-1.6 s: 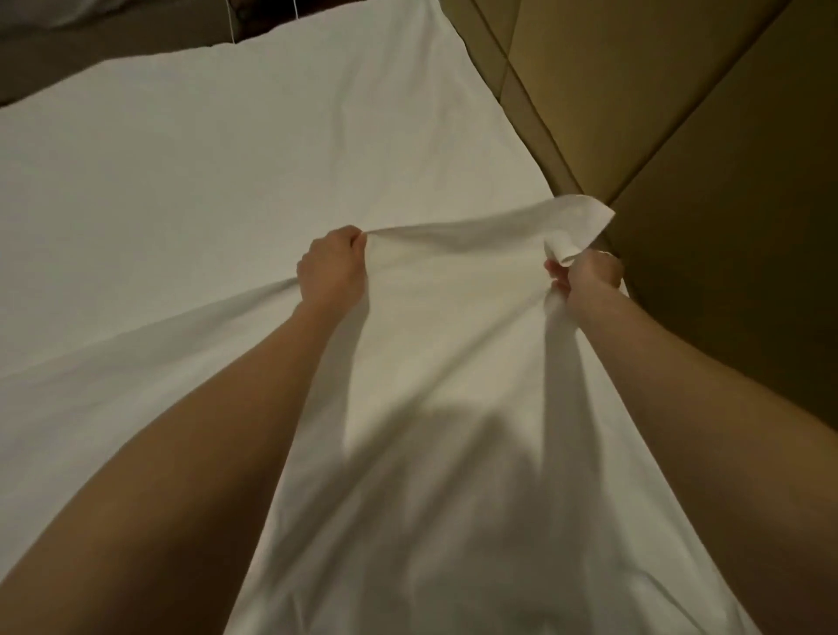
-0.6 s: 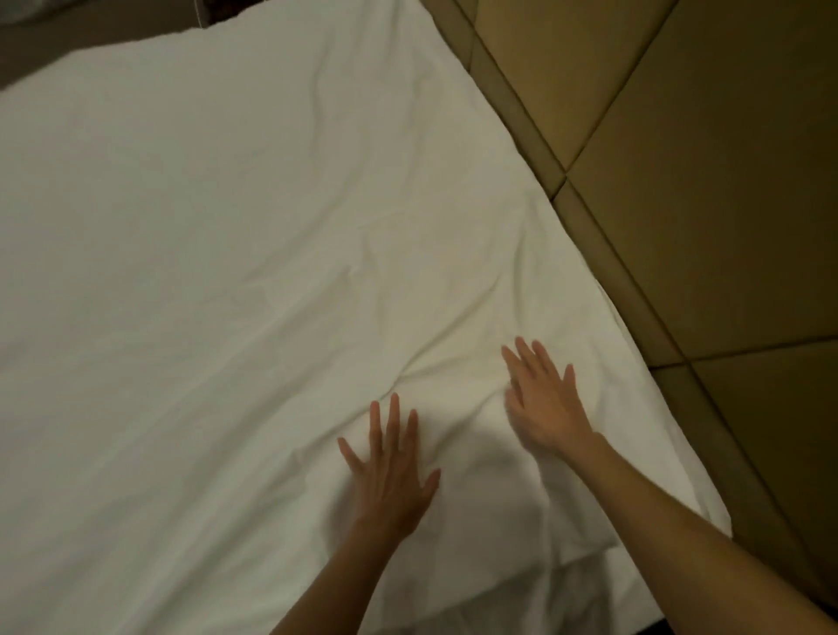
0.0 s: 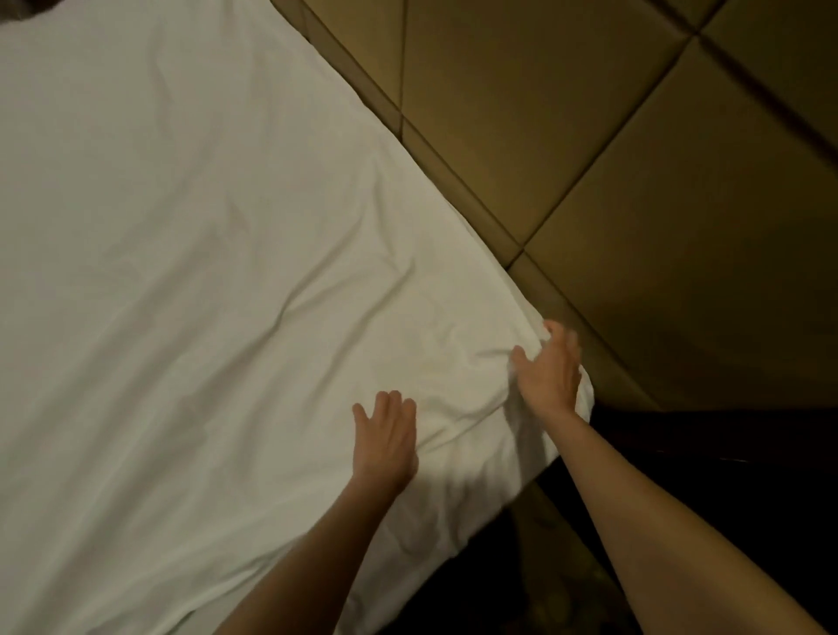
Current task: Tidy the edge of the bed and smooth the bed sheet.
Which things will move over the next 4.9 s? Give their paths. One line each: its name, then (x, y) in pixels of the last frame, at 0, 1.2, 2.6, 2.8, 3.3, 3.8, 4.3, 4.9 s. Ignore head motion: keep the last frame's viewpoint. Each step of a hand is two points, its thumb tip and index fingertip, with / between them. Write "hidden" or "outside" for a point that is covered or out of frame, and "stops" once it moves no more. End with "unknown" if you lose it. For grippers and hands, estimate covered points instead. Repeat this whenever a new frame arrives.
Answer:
large white bed sheet: (236, 288) (226, 282) (170, 346) stops
left hand: (403, 439)/(402, 409) (451, 453)/(436, 456) outside/(142, 602) outside outside outside outside unknown
right hand: (519, 346)/(542, 323) (594, 337)/(584, 340) outside/(228, 577) outside/(204, 609) outside/(106, 617) outside outside outside

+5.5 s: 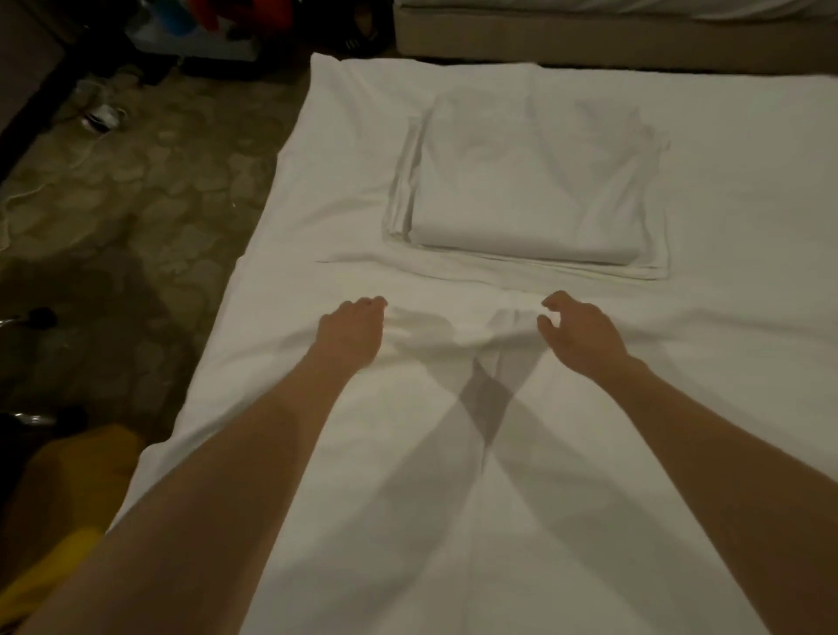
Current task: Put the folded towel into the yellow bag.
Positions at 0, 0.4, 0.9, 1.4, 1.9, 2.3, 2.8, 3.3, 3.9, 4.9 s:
large white bed sheet: (550, 367) (507, 349) (481, 326) (471, 336) (392, 366) (402, 376) (381, 380) (360, 368) (530, 362) (584, 295)
left hand: (370, 317)/(379, 296) (375, 285)/(371, 265) (359, 265)/(356, 244) (316, 292)/(285, 265) (297, 423)/(278, 386) (182, 401)/(161, 405) (193, 392)/(165, 398) (153, 363)/(137, 357) (324, 416)/(303, 383) (427, 177)/(381, 188)
right hand: (543, 315)/(548, 303) (526, 311)/(531, 293) (503, 277)/(495, 261) (464, 306)/(468, 273) (313, 374)/(319, 332) (298, 436)/(287, 393) (284, 433)/(284, 393) (260, 428)/(263, 380) (476, 449)/(477, 413) (632, 192)/(653, 236)

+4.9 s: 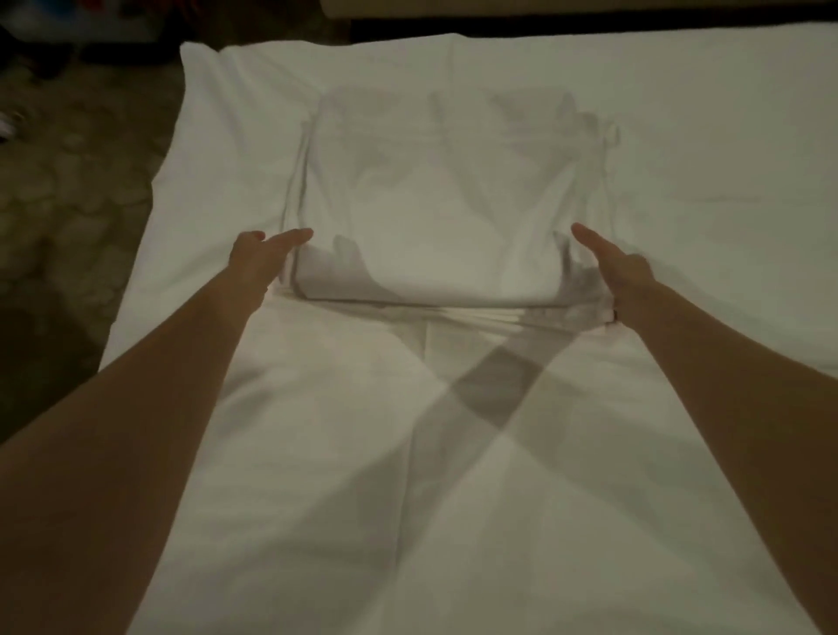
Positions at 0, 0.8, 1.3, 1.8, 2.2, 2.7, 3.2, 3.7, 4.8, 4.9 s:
large white bed sheet: (511, 367) (511, 367) (511, 367) (511, 367) (511, 367) (511, 367) (511, 367) (512, 464) (588, 393) (595, 403)
stack of folded white linens: (452, 203) (435, 200) (452, 225) (441, 277) (423, 546) outside outside outside outside outside
left hand: (311, 226)/(266, 236) (358, 209)/(337, 207) (351, 250)/(314, 233) (231, 445)/(203, 404) outside outside outside outside outside outside
right hand: (567, 225)/(602, 266) (526, 229)/(544, 230) (572, 238)/(610, 211) (605, 381)/(641, 329) outside outside outside outside outside outside

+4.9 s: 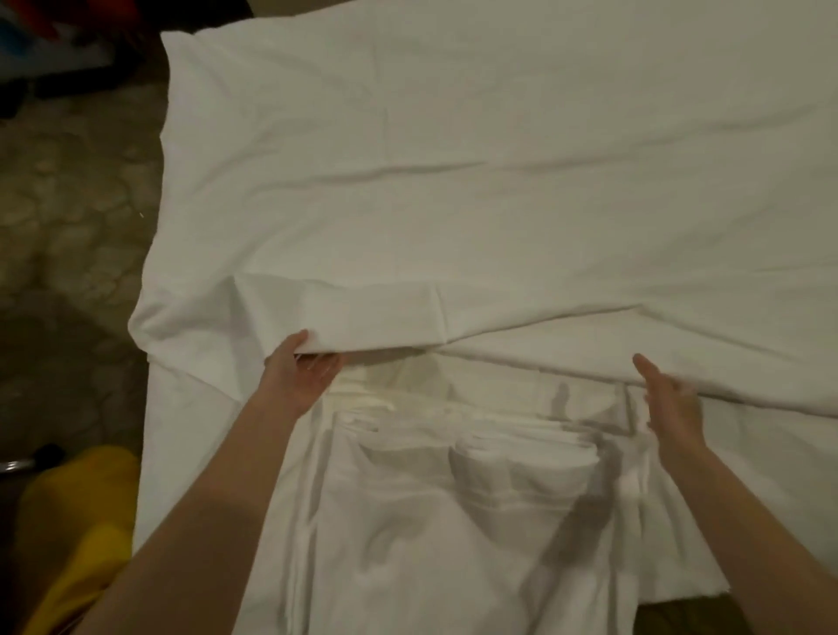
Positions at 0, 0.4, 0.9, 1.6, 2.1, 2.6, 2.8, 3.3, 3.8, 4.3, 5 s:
large white bed sheet: (504, 196) (491, 197) (463, 205) (559, 182) stops
left hand: (314, 333)/(319, 336) (231, 329)/(262, 314) (137, 350)/(143, 337) (439, 306)/(419, 292) (611, 232)/(588, 187) (343, 151)/(309, 76) outside outside outside outside outside
right hand: (630, 349)/(631, 377) (557, 294)/(557, 341) (599, 270)/(607, 277) (609, 300)/(601, 299) (807, 272)/(792, 259) (687, 256)/(682, 227) (458, 332)/(479, 282) outside outside outside outside

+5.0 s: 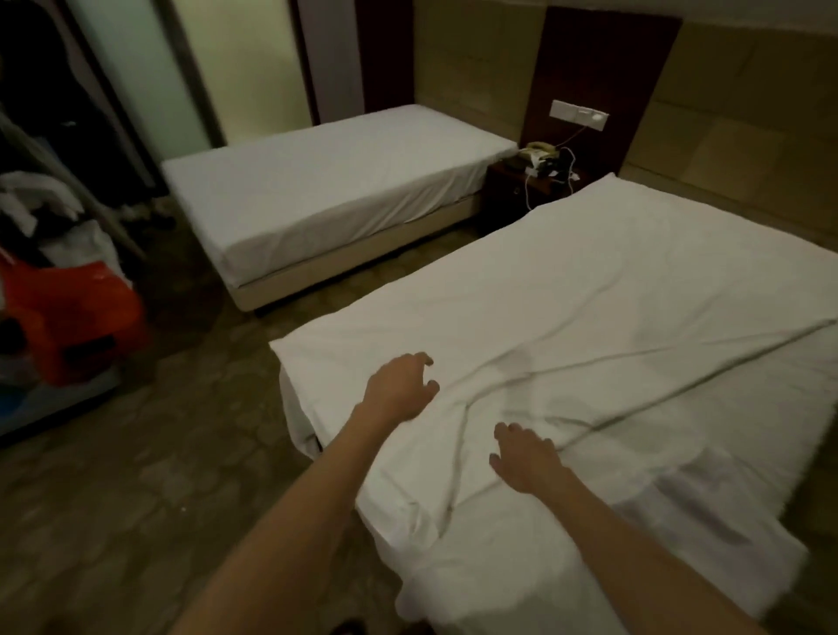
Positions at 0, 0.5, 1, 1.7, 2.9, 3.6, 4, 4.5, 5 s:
large white bed sheet: (557, 321) (557, 321) (557, 321) (557, 321) (480, 358) (479, 320) (464, 328) (449, 350) (443, 357)
left hand: (434, 378)/(428, 357) (368, 406)/(372, 390) (436, 376)/(440, 367) (418, 433)/(421, 422) (443, 430)/(453, 428) (349, 292)/(349, 298) (310, 292)/(306, 300) (304, 306)/(304, 310) (299, 292)/(298, 297)
right hand: (491, 450)/(499, 432) (411, 382)/(430, 373) (460, 379)/(476, 376) (427, 457)/(455, 458) (498, 375)/(508, 383) (404, 255)/(407, 256) (367, 273)/(382, 273) (319, 309)/(332, 311) (314, 336)/(322, 325)

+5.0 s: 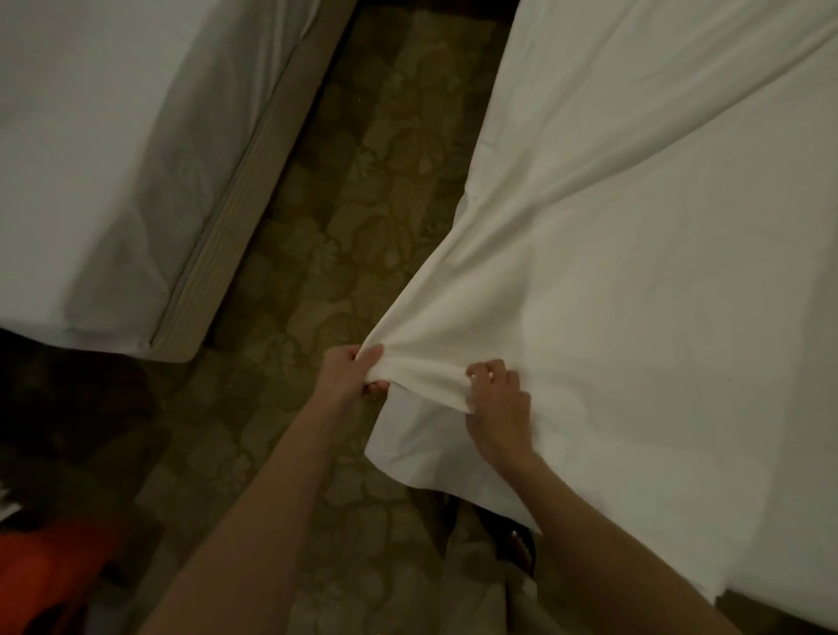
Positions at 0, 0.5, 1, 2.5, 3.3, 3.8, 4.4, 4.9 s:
large white bed sheet: (615, 262) (580, 300) (527, 326) (649, 353) outside (760, 176) (717, 88) (717, 88)
left hand: (379, 346)/(382, 356) (373, 342)/(377, 356) (313, 360)/(319, 371) (416, 382)/(398, 385) (458, 422)/(427, 398) unknown
right hand: (478, 409)/(468, 372) (563, 469)/(556, 433) (541, 516)/(520, 492) (704, 532)/(704, 546) (829, 512)/(823, 508) unknown

